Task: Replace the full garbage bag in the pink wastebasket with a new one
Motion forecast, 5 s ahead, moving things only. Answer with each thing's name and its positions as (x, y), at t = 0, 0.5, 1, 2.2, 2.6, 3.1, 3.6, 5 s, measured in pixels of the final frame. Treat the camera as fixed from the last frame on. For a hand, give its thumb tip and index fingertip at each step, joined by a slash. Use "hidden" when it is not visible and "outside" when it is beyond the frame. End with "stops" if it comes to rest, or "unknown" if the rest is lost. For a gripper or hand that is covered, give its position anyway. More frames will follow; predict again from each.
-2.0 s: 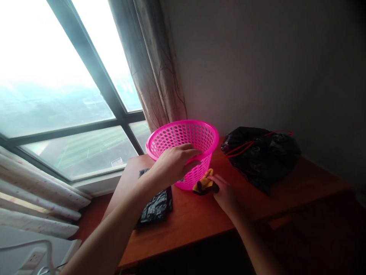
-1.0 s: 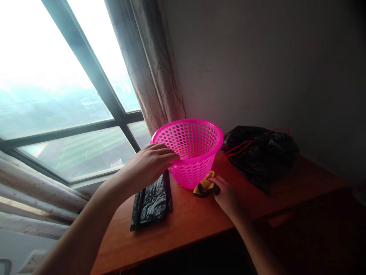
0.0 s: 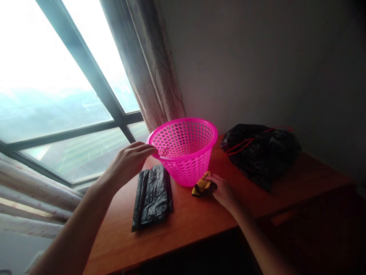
yellow cleaning cloth: (203, 186) (214, 161) (203, 177) (212, 176) (223, 160) (212, 180) (227, 190) (235, 183)
left hand: (147, 152)/(160, 152) (182, 153)/(190, 145) (197, 157)/(202, 151) (164, 162)/(180, 161) (149, 163)/(171, 157) (150, 155)/(162, 158) (154, 157)/(163, 144) (166, 192)/(164, 177)
right hand: (212, 186)/(203, 180) (221, 166)/(216, 156) (208, 178)/(203, 175) (220, 176)/(214, 171) (226, 160)/(227, 154) (224, 182)/(215, 167) (233, 180)/(229, 174) (211, 183)/(208, 173)

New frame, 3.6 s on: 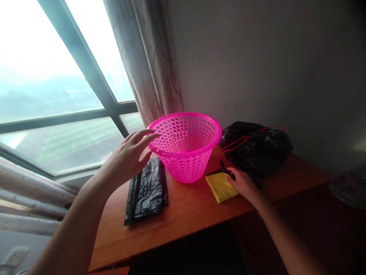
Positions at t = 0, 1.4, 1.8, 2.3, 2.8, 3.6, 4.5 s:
yellow cleaning cloth: (222, 186) (227, 180) stops
new black garbage bag: (147, 191) (147, 191) (147, 191) (147, 191) (141, 191) (105, 238) (117, 204)
left hand: (152, 150)/(162, 136) (161, 186)/(160, 171) (173, 181)/(165, 163) (163, 186)/(157, 170) (135, 201)/(129, 190) (108, 230)/(113, 217) (116, 222)/(135, 210)
right hand: (228, 176)/(225, 170) (208, 178)/(205, 169) (205, 172)/(208, 158) (205, 179)/(206, 166) (206, 192)/(203, 181) (155, 208)/(144, 206) (131, 241)/(143, 207)

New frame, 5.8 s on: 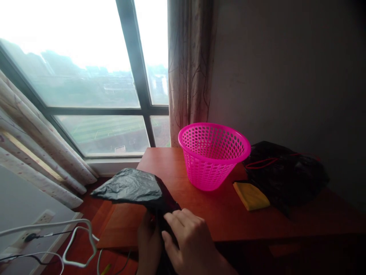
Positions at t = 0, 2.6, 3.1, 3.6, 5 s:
new black garbage bag: (146, 195) hidden (191, 128) (202, 135) (212, 124)
right hand: (166, 235)/(162, 220) (230, 154)/(208, 135) (219, 136)/(215, 137) (210, 134)/(207, 134) (253, 124)/(251, 121)

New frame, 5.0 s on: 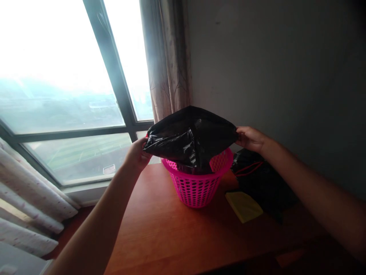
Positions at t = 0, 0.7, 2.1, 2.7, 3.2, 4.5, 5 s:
new black garbage bag: (192, 140) (195, 142) (196, 157) (194, 158) (197, 164) (200, 178) (199, 173)
left hand: (152, 140)/(149, 138) (183, 151)/(181, 141) (172, 189)/(181, 186) (175, 132)/(175, 131) (177, 137)/(174, 141) unknown
right hand: (233, 134)/(230, 131) (210, 151)/(202, 139) (238, 179)/(227, 179) (201, 125)/(203, 129) (199, 130)/(204, 134) (194, 137)/(192, 137) unknown

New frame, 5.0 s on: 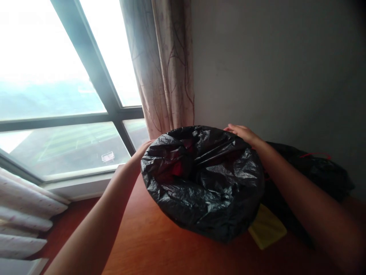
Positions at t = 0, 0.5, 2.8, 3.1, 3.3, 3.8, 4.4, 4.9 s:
pink plastic wastebasket: (178, 168) (178, 168) (178, 168) (178, 168) (178, 168) (178, 168) (195, 204) (210, 185)
new black garbage bag: (201, 181) (200, 177) (197, 178) (200, 175) (201, 166) (204, 173) (195, 161) (212, 147)

